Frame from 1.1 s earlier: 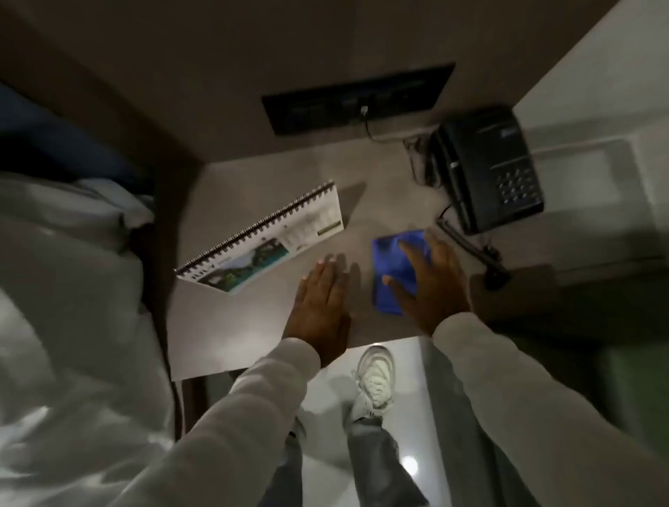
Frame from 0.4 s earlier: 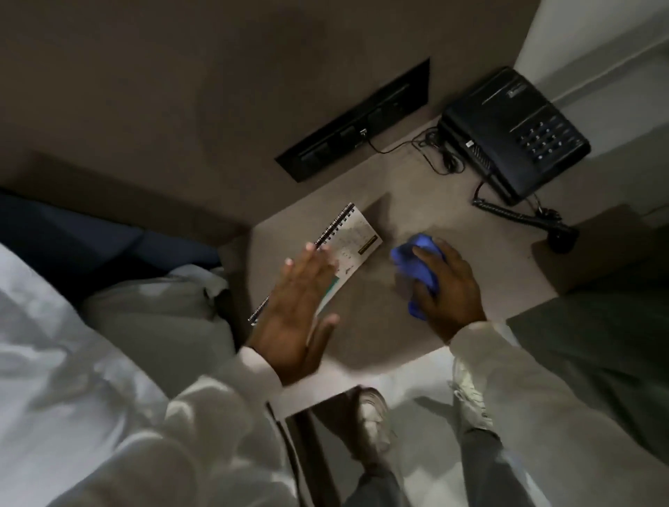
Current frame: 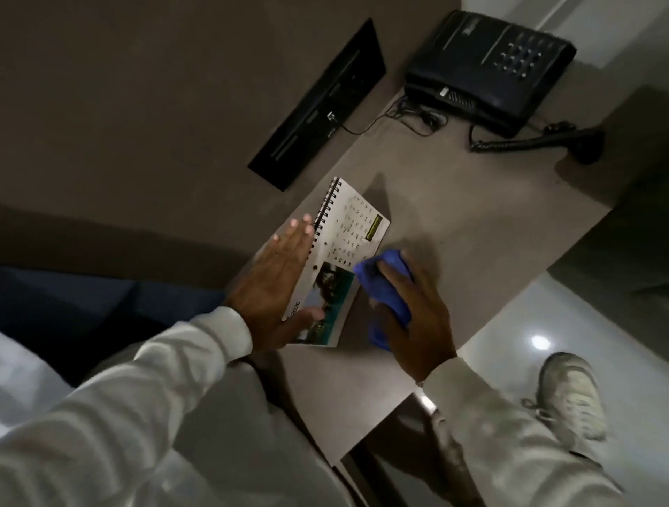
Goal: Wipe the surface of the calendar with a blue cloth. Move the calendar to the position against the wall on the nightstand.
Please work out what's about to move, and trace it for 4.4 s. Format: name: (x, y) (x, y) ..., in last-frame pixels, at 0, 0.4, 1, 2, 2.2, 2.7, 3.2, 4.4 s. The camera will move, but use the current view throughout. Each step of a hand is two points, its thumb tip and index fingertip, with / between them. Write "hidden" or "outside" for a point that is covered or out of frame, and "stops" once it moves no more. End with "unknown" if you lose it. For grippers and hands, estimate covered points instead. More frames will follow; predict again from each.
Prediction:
blue cloth: (385, 296) (342, 296) (346, 293) (342, 287) (352, 256) (361, 243) (362, 246) (444, 270)
left hand: (326, 306)/(308, 228) (329, 310)/(314, 226) (330, 308)/(316, 227) (328, 311)/(319, 230) stops
right hand: (380, 303)/(383, 261) (325, 296)/(338, 262) (333, 289)/(343, 257) (338, 285)/(337, 255) (350, 251)/(355, 219) (361, 234)/(369, 204) (360, 237)/(373, 209) (442, 273)/(432, 233)

